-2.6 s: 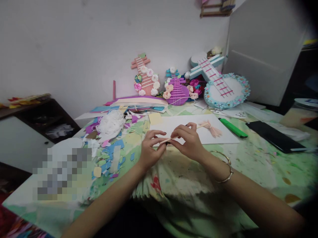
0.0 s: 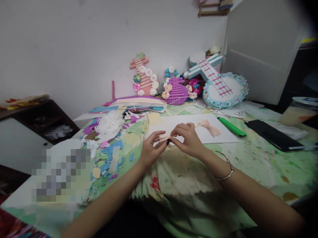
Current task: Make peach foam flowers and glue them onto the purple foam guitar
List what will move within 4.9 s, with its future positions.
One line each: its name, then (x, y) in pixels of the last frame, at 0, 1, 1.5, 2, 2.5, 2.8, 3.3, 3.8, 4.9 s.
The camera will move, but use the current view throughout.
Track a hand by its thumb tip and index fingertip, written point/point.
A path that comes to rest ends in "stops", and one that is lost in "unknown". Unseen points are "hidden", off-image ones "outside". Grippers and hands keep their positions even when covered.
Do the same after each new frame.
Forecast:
thin wooden skewer: (169, 138) (169, 138) (169, 138) (169, 138) (169, 138) (169, 139) (169, 139) (170, 137) (176, 128)
right hand: (170, 138)/(173, 139) (169, 138)/(172, 138) (169, 138)/(172, 138) (169, 138)/(172, 138) (169, 139)/(173, 138) (170, 139)/(173, 139) (170, 139)/(173, 139) (174, 133)/(172, 136) (173, 137)/(173, 136)

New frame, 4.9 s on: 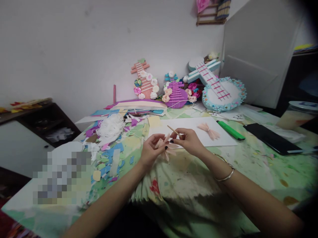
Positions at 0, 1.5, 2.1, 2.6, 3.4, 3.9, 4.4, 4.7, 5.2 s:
peach foam petal strip: (166, 147) (174, 149) (176, 146) (177, 148) (174, 147) (174, 149) (171, 143) stops
thin wooden skewer: (175, 132) (175, 130) (179, 126) (176, 131) (174, 132) (173, 133) (176, 129) stops
left hand: (169, 146)/(164, 137) (173, 142)/(172, 137) (175, 138)/(172, 131) (173, 144)/(170, 139) (169, 142)/(165, 141) (170, 144)/(168, 141) (168, 140)/(165, 140) stops
right hand: (173, 141)/(172, 139) (173, 138)/(175, 137) (176, 134)/(175, 133) (173, 138)/(172, 137) (172, 139)/(173, 139) (170, 139)/(172, 138) (170, 139)/(171, 137) (171, 138)/(173, 138) (171, 143)/(173, 142)

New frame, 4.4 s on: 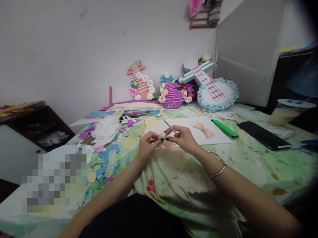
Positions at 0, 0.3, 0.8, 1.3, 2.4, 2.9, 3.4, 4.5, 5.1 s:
thin wooden skewer: (172, 128) (172, 128) (172, 130) (172, 129) (172, 128) (170, 130) (169, 132) (169, 130) (166, 135)

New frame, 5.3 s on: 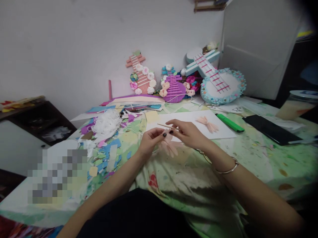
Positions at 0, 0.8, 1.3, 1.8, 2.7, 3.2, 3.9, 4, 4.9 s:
right hand: (171, 131)/(167, 126) (176, 131)/(165, 129) (173, 131)/(165, 127) (169, 130)/(171, 133) stops

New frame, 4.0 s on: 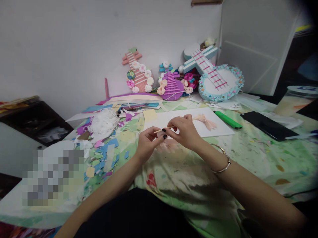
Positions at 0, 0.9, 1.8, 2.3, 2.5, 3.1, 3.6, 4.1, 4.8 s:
right hand: (165, 129)/(170, 130) (165, 128)/(170, 130) (165, 128)/(170, 131) (165, 130)/(171, 131) (166, 131)/(171, 130) (166, 130)/(169, 128) (168, 132)/(167, 133) (173, 132)/(169, 134) (170, 131)/(169, 134)

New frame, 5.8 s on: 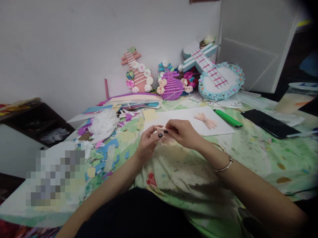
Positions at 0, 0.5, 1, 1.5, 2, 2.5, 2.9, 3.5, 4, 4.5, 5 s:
peach foam petal strip: (165, 139) (164, 136) (163, 137) (164, 138) (161, 139) (161, 140) (161, 140) (161, 139) (160, 137) (160, 137) (157, 138)
left hand: (161, 135)/(163, 129) (157, 133)/(159, 130) (158, 133)/(158, 130) (161, 136)/(160, 131) (158, 134)/(157, 132) (159, 129)/(157, 132) (160, 129)/(157, 132) (160, 130)/(157, 130) (161, 135)/(157, 132) (158, 135)/(157, 130) (152, 127)/(155, 129)
right hand: (167, 131)/(168, 133) (169, 128)/(168, 131) (168, 130)/(168, 132) (166, 131)/(166, 134) (162, 133)/(164, 135) (162, 134)/(166, 135) (163, 133)/(165, 134) (166, 131)/(159, 131) (165, 133)/(159, 131) (164, 133)/(160, 131) (164, 133)/(163, 133)

